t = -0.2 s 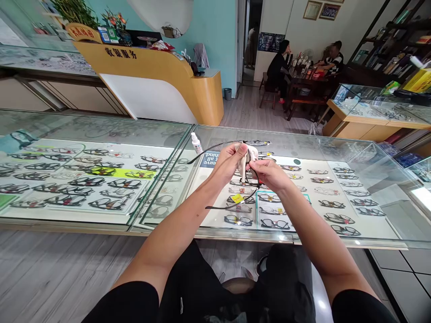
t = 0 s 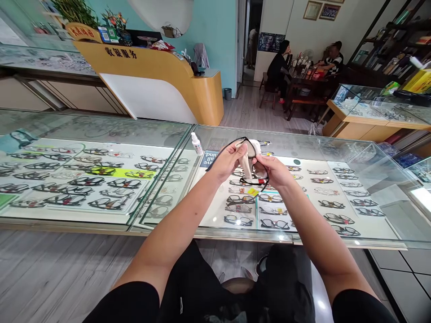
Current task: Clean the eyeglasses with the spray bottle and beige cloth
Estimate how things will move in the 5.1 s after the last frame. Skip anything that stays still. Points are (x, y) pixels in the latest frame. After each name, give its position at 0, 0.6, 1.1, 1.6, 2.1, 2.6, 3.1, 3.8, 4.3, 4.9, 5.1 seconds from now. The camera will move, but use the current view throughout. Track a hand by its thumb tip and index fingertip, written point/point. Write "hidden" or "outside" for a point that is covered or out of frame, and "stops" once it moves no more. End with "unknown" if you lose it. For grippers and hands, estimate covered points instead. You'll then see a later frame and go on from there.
black eyeglasses with yellow tag: (253, 163) (249, 163) (247, 163) (246, 166) (279, 143) (263, 150) stops
beige cleaning cloth: (249, 155) (247, 157) (242, 160) (242, 165) (251, 154) (257, 173) (255, 172) (256, 172) (251, 169) (254, 162) (254, 168)
left hand: (250, 146)/(249, 153) (248, 143)/(250, 155) (250, 145)/(246, 151) (254, 150)/(252, 158) (251, 146)/(254, 149) (264, 161)/(256, 171) (268, 174)/(262, 170) (262, 157)/(260, 168) (263, 159)/(252, 164) (267, 163)/(255, 163) (263, 154)/(252, 165)
right hand: (255, 156)/(252, 165) (252, 157)/(248, 166) (257, 160)/(250, 159) (252, 167)/(243, 169) (274, 149)/(275, 151) (265, 152)/(265, 155) stops

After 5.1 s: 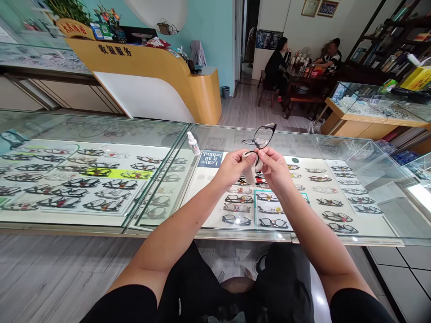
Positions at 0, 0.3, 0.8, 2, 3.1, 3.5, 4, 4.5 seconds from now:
black eyeglasses with yellow tag: (258, 149) (264, 145) (277, 137) (255, 147) (258, 137) (262, 141) hidden hidden
beige cleaning cloth: (251, 168) (251, 162) (217, 142) (210, 151) stops
left hand: (260, 154)/(249, 164) (254, 148)/(251, 159) (200, 126)/(209, 133) (244, 148)/(250, 140) (236, 137)/(235, 134) (231, 137)/(230, 133) unknown
right hand: (258, 151)/(259, 155) (264, 148)/(265, 152) (276, 140)/(273, 140) (268, 148)/(263, 148) (280, 139)/(277, 138) (293, 140)/(288, 143) unknown

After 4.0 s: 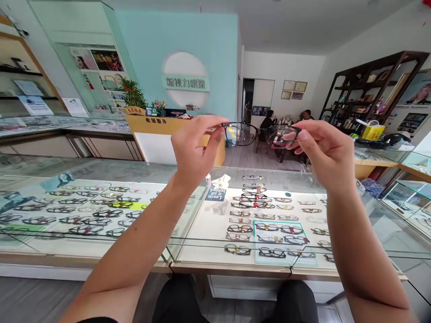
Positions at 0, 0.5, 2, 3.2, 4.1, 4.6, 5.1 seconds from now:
black eyeglasses with yellow tag: (261, 135) (304, 46) (292, 41) (256, 156) (247, 179) stops
left hand: (228, 131)/(228, 124) (203, 9)/outside (202, 10)/(217, 2) (237, 153)/(237, 148) (233, 175)/(234, 175) stops
right hand: (301, 136)/(293, 131) (415, 45)/(381, 34) (401, 46)/outside (276, 155)/(274, 149) (260, 177)/(257, 176) stops

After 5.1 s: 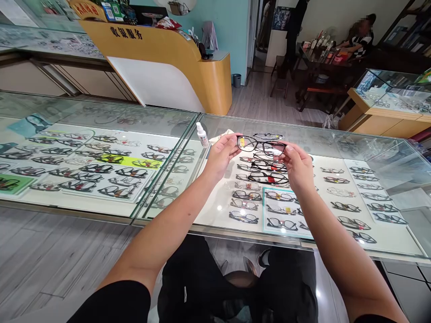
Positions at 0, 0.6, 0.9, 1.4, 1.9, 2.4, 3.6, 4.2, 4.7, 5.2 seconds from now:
black eyeglasses with yellow tag: (260, 145) (259, 146) (259, 147) (255, 149) (256, 156) (258, 157) (276, 135) (274, 142) (270, 143) (270, 143)
left hand: (237, 135)/(241, 136) (239, 137)/(242, 137) (239, 137)/(243, 137) (238, 135)/(244, 138) (243, 139)/(248, 146) (249, 144)/(248, 151) (270, 137)/(268, 135) (267, 142)/(266, 141) (267, 137)/(266, 133) (267, 132)/(266, 130)
right hand: (285, 146)/(278, 144) (284, 147)/(276, 145) (283, 148)/(274, 146) (278, 150)/(269, 147) (269, 157)/(262, 154) (261, 162)/(261, 161) (311, 137)/(314, 145) (307, 136)/(310, 145) (305, 138)/(309, 145) (302, 139)/(305, 144)

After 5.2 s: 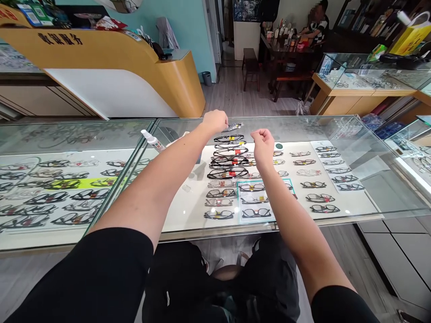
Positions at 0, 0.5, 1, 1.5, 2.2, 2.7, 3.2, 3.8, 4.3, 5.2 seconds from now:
dark blue eyeglasses with white label: (232, 127) (214, 132) (223, 151) (221, 148) (225, 153) (199, 137) (201, 139) (215, 147) (227, 149) (234, 140)
left hand: (228, 129)/(227, 127) (208, 137)/(206, 140) (208, 157)/(208, 158) (205, 155)/(205, 159) (212, 161)/(211, 163) (188, 145)/(189, 146) (190, 146)/(191, 146) (196, 153)/(200, 152) (209, 161)/(211, 159) (175, 143)/(162, 143)
right hand: (251, 132)/(256, 136) (230, 142)/(237, 147) (206, 161)/(214, 165) (231, 140)/(234, 143) (212, 152)/(222, 159) (222, 146)/(233, 153) (219, 147)/(236, 159) (210, 171)/(211, 170) (205, 167)/(208, 162) (215, 155)/(214, 154)

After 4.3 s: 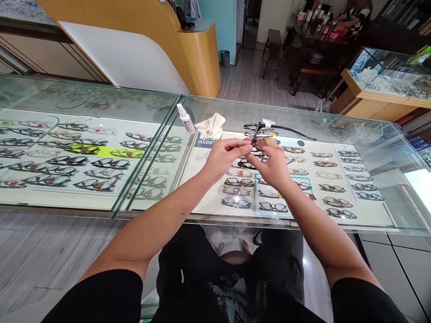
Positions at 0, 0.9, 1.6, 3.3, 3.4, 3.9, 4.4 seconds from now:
dark blue eyeglasses with white label: (257, 137) (264, 130) (261, 133) (273, 128) stops
small white spray bottle: (186, 119) (185, 118) (213, 132) (168, 107) (168, 110) (169, 118) (169, 118)
left hand: (255, 148)/(252, 145) (204, 122)/(192, 120) (196, 101)/(217, 135) (187, 104)/(179, 108) (180, 109)/(173, 111) (181, 113)/(162, 104) (219, 137)/(217, 127)
right hand: (245, 153)/(245, 147) (258, 142)/(253, 140) (251, 147)/(248, 144) (268, 134)/(259, 131) stops

